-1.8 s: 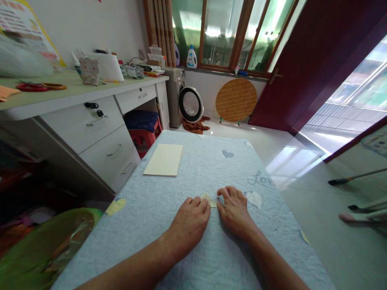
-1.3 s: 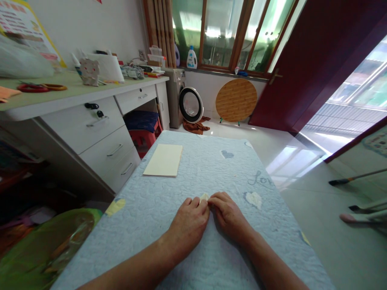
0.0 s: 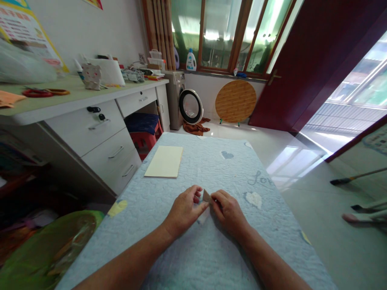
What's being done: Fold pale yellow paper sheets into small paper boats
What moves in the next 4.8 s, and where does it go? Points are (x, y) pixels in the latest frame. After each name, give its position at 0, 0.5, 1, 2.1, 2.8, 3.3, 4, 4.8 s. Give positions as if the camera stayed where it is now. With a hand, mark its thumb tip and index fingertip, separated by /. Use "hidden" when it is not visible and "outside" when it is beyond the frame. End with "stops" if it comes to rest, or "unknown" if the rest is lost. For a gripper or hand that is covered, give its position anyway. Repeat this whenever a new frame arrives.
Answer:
left hand: (207, 204)/(205, 194) (212, 205)/(213, 189) (214, 208)/(214, 192) (207, 200)/(207, 196) (213, 199)/(208, 189) (215, 209)/(210, 218) (218, 210)/(212, 215) (211, 200)/(206, 193)

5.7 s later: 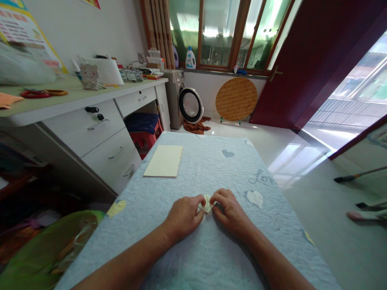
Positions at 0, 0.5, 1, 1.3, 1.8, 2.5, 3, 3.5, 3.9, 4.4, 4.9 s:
left hand: (202, 212)/(206, 210) (204, 206)/(205, 210) (202, 201)/(201, 203) (202, 201)/(201, 203) (201, 199)/(199, 202) (202, 203)/(210, 200) (202, 211)/(209, 206) (202, 213)/(209, 207) (198, 215)/(201, 213) (198, 210)/(199, 214) (208, 201)/(209, 203)
right hand: (216, 208)/(210, 207) (214, 205)/(210, 207) (213, 199)/(212, 204) (214, 199)/(214, 204) (213, 198)/(214, 203) (213, 197)/(215, 203) (213, 198)/(215, 203) (211, 199)/(215, 202) (216, 199)/(216, 201) (211, 200)/(214, 202) (209, 201)/(212, 202)

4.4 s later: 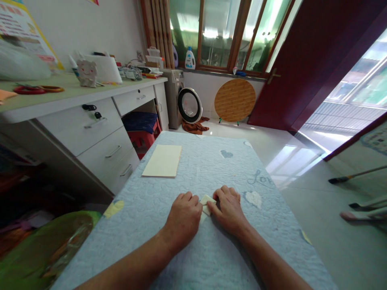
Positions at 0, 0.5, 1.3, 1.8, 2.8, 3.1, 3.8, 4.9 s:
left hand: (198, 210)/(199, 214) (208, 201)/(209, 203) (208, 199)/(208, 203) (197, 205)/(203, 208) (200, 207)/(201, 212) (201, 204)/(202, 210) (201, 201)/(199, 205) (204, 208)/(203, 211)
right hand: (210, 201)/(213, 203) (209, 202)/(212, 203) (210, 204)/(210, 205) (216, 210)/(209, 209) (211, 207)/(211, 213) (211, 205)/(212, 211) (212, 202)/(212, 207) (211, 201)/(213, 206)

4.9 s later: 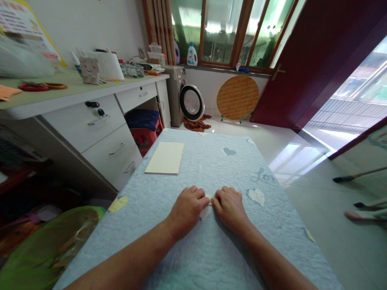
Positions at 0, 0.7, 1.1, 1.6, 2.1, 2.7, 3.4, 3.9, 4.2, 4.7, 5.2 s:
left hand: (206, 205)/(206, 208) (202, 214)/(209, 208) (199, 217)/(201, 215) (202, 214)/(202, 216) (206, 202)/(203, 200) (210, 201)/(208, 206) (210, 204)/(205, 210) (210, 202)/(202, 209) stops
right hand: (214, 198)/(216, 204) (212, 199)/(215, 202) (216, 198)/(215, 201) (216, 197)/(215, 201) (212, 203)/(214, 204) (211, 202)/(212, 206) (211, 202)/(218, 212) (214, 202)/(219, 210) (213, 201)/(219, 211) (215, 200)/(217, 208) (215, 203)/(217, 206)

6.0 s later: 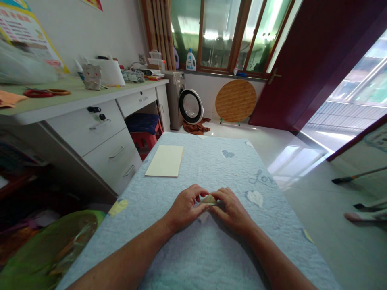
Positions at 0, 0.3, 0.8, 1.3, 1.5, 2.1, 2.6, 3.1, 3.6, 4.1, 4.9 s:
small folded pale yellow paper: (209, 200) (208, 201) (207, 206) (209, 210) (208, 210) (208, 201) (209, 193) (209, 192) (210, 197) (209, 198) (211, 200)
left hand: (209, 206)/(210, 198) (207, 202)/(210, 200) (209, 204)/(210, 204) (207, 206)/(209, 208) (205, 206)/(208, 209) (205, 195)/(204, 198) (200, 184)/(196, 188) (198, 184)/(196, 187) (205, 205)/(215, 195) (205, 200)/(203, 204) (203, 199)/(205, 203)
right hand: (211, 206)/(208, 201) (213, 206)/(208, 203) (210, 205)/(206, 205) (210, 205)/(208, 209) (211, 205)/(209, 209) (218, 196)/(216, 199) (217, 194)/(219, 190) (221, 194)/(218, 193) (219, 196)/(214, 200) (220, 197)/(216, 200) (214, 202)/(210, 196)

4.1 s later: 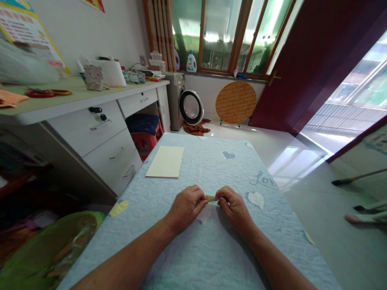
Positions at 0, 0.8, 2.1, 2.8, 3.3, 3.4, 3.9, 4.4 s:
left hand: (206, 202)/(205, 206) (204, 201)/(206, 204) (201, 201)/(205, 204) (202, 206)/(208, 205) (211, 200)/(208, 195) stops
right hand: (221, 198)/(217, 202) (215, 203)/(211, 197) (220, 199)/(214, 204) (220, 201)/(213, 198) (216, 199)/(211, 206) (216, 200)/(210, 206) (213, 203)/(209, 210) (211, 206)/(205, 209)

